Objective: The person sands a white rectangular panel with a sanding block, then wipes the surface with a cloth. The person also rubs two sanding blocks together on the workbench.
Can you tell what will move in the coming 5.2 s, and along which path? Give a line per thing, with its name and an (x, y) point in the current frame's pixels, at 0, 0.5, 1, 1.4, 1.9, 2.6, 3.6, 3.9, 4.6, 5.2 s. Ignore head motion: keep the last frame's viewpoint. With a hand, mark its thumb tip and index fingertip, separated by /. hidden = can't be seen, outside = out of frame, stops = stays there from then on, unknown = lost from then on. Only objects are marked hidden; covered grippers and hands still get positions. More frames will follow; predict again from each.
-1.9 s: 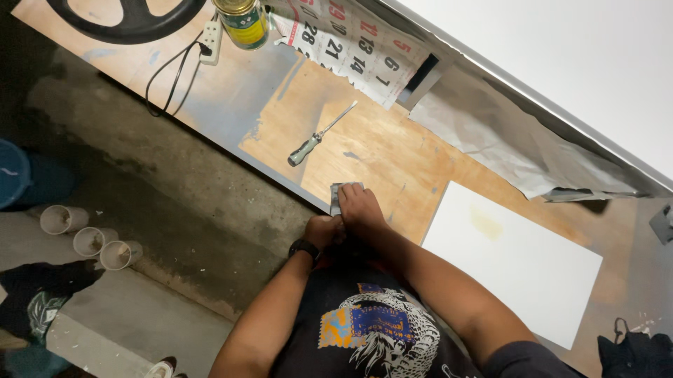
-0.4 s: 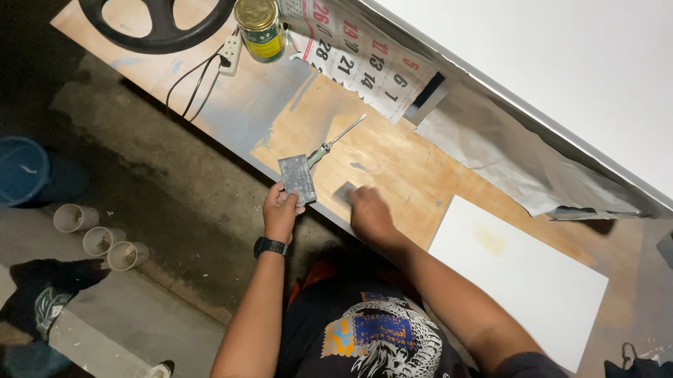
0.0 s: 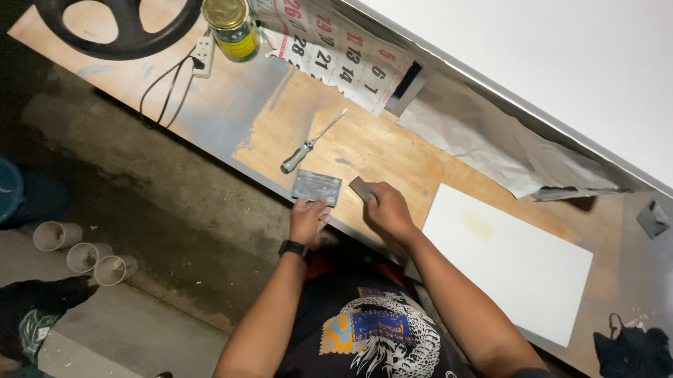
gray rectangular sanding block: (317, 188) (331, 190) (333, 191) (319, 191) (335, 203) stops
dark square sandpaper piece: (361, 188) (363, 196) (359, 201) (360, 192) (342, 209) (341, 208) (344, 210) (345, 209) (345, 197) (341, 200)
left hand: (326, 200)/(318, 193) (311, 192)/(309, 195) (328, 198)/(308, 175) (333, 206)/(322, 206) (336, 210)/(331, 225) stops
right hand: (369, 196)/(365, 190) (373, 205)/(361, 195) (371, 206)/(358, 199) (371, 204)/(360, 191) (347, 209)/(344, 207) (345, 205)/(346, 195) (352, 208)/(351, 194) (351, 209)/(352, 194) (353, 196)/(351, 185) (348, 196)/(347, 185)

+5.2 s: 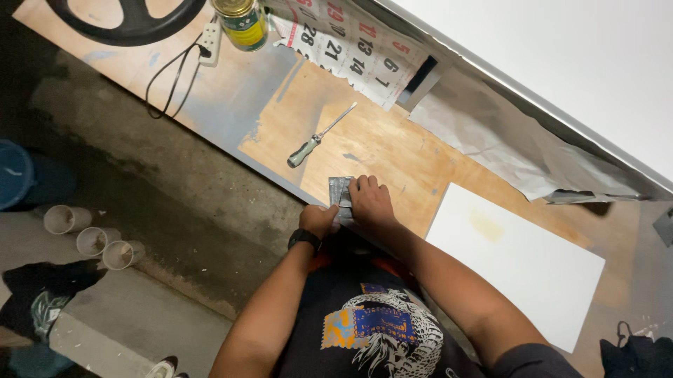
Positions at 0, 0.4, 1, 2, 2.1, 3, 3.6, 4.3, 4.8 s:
right hand: (354, 192)/(353, 180) (347, 199)/(347, 191) (341, 196)/(339, 191) (341, 197)/(332, 187) (344, 197)/(336, 187) (348, 192)/(337, 187) (346, 190)/(333, 184) (346, 192)/(339, 191) (346, 195)/(340, 195)

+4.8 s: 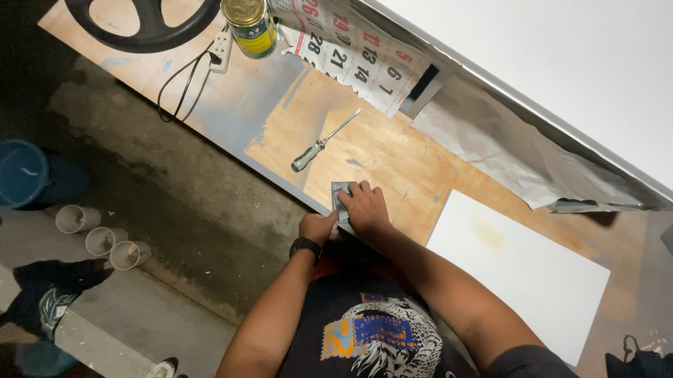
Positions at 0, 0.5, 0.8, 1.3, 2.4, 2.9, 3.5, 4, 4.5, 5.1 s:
gray rectangular sanding block: (340, 201) (307, 202) (263, 175) (278, 186) (335, 192) (352, 201) (355, 200) (348, 198) (347, 198) (354, 201)
dark square sandpaper piece: (346, 201) (371, 171) (335, 183) (321, 188) (379, 166) (358, 211) (344, 217) (343, 210) (341, 209) (347, 215)
left hand: (342, 213)/(337, 227) (302, 214)/(300, 219) (260, 194)/(256, 204) (269, 195)/(264, 187) (331, 206)/(326, 197) (353, 227)/(351, 240) (358, 245)/(354, 224) (357, 244)/(349, 226) stops
right hand: (350, 200)/(345, 200) (378, 180)/(377, 174) (343, 199)/(337, 188) (329, 193)/(328, 186) (392, 175)/(397, 176) (361, 224)/(360, 205) (348, 212)/(347, 204) (347, 206)/(346, 194) (347, 209)/(349, 196) (347, 212)/(353, 199)

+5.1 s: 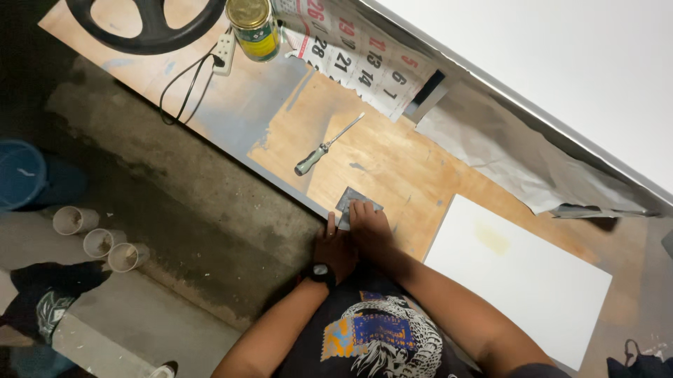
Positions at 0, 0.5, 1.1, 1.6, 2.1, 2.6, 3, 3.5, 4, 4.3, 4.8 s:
gray rectangular sanding block: (356, 204) (361, 204) (355, 207) (360, 208) (318, 206) (292, 190) (262, 183) (272, 177) (306, 164) (327, 171) (319, 177)
dark square sandpaper piece: (349, 218) (352, 223) (364, 217) (386, 182) (384, 173) (355, 177) (300, 225) (322, 214) (345, 202) (375, 184) (359, 172)
left hand: (355, 247)/(350, 229) (362, 248)/(356, 225) (355, 248)/(357, 224) (357, 217)/(338, 201) (313, 205)/(303, 201) (277, 200)/(270, 196) (254, 197)/(247, 197) (258, 189)/(254, 188) (298, 183)/(291, 179) (313, 186)/(311, 184) (302, 192)/(301, 189)
right hand: (350, 215)/(355, 203) (357, 221)/(363, 215) (365, 219)/(373, 213) (389, 193)/(393, 186) (391, 173)/(390, 169) (371, 179)/(370, 177) (318, 234)/(319, 233) (322, 200)/(323, 207) (358, 205)/(360, 210) (385, 162)/(391, 162) (364, 178)/(368, 179)

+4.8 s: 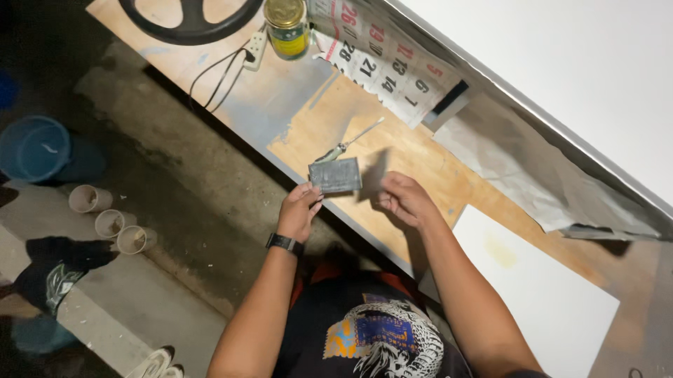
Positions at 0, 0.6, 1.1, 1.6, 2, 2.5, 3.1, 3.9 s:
gray rectangular sanding block: (335, 176) (389, 204) (486, 258) (527, 310) (557, 346) outside (493, 311) (446, 253)
left hand: (318, 189)/(316, 187) (370, 210)/(369, 208) (457, 257)/(454, 257) (522, 299)/(512, 294) (539, 334)/(534, 335) (545, 356)/(542, 357) (461, 299)/(465, 298) (423, 246)/(420, 238)
right hand: (379, 182)/(382, 182) (427, 205)/(405, 201) (498, 264)/(505, 252) (537, 317)/(544, 305) (587, 355)/(574, 345) outside (525, 304)/(521, 307) (479, 270)/(474, 254)

